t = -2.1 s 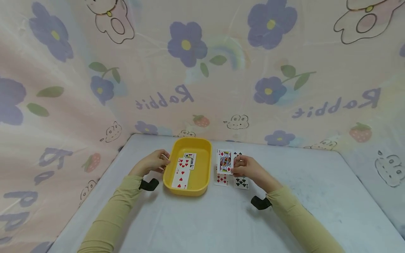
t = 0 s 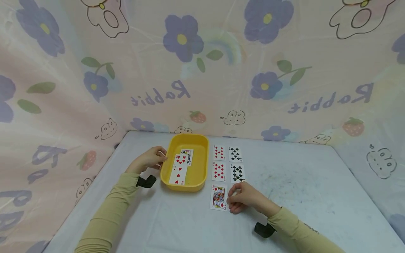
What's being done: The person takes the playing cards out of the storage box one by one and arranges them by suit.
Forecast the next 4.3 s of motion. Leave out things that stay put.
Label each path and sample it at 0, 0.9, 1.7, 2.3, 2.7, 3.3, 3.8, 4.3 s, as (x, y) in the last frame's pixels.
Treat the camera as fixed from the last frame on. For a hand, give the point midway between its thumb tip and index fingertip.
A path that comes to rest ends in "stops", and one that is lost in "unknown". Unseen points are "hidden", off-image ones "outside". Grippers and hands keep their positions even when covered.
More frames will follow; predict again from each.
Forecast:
three of hearts card: (178, 175) (178, 175) (178, 175) (177, 171) (176, 170) (175, 170) (175, 169) (179, 166)
right hand: (230, 200) (191, 155) (187, 161) (183, 162) (179, 165) (181, 165) (182, 166) (186, 160)

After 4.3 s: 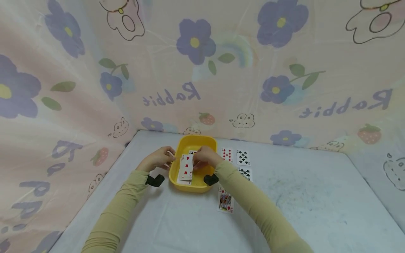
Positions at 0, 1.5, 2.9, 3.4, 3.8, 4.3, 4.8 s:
three of hearts card: (187, 167) (248, 152) (263, 159) stops
right hand: (194, 161) (257, 149) (272, 156) (273, 157) (272, 157) (272, 154) (241, 135)

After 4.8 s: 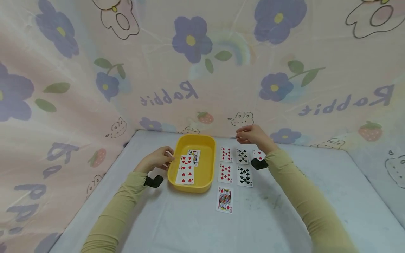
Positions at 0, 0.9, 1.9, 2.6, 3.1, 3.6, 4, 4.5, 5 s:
six of hearts card: (185, 175) (185, 175) (186, 176) (188, 160) (212, 152) (235, 155) (254, 162) (267, 176) (265, 180)
right hand: (239, 134) (189, 156) (191, 168) (197, 157) (219, 151) (245, 158) (263, 165) (276, 182) (275, 185)

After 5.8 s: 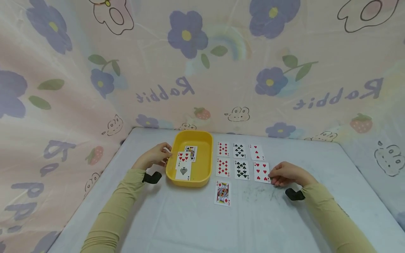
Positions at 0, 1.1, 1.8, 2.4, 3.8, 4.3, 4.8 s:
ace of spades card: (184, 171) (184, 171) (184, 171) (185, 173) (213, 143) (248, 139) (272, 144)
right hand: (271, 179) (236, 149) (189, 153) (188, 160) (227, 141) (260, 148) (283, 154)

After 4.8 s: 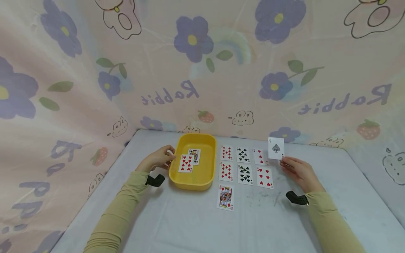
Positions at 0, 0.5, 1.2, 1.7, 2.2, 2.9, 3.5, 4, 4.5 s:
ace of spades card: (276, 148) (280, 158) stops
nine of hearts card: (186, 164) (186, 164) (186, 164) (186, 164) (186, 164) (186, 164) (184, 169) (186, 175) (186, 177)
right hand: (287, 159) (292, 166) (291, 165) (291, 164) (244, 140) (197, 149) (190, 157) (192, 161) (191, 166)

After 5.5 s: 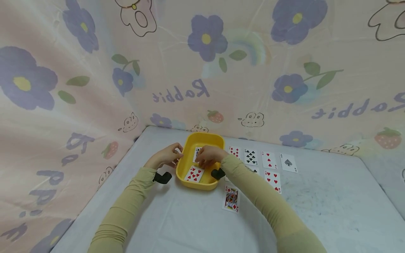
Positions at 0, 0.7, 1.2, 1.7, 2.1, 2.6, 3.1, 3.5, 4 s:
nine of hearts card: (194, 174) (194, 167) (206, 155) (226, 151) (253, 163) (273, 188) (278, 206) (277, 210) (276, 209)
right hand: (198, 162) (201, 159) (216, 151) (239, 157) (262, 174) (283, 200) (289, 217) (287, 220) (288, 210)

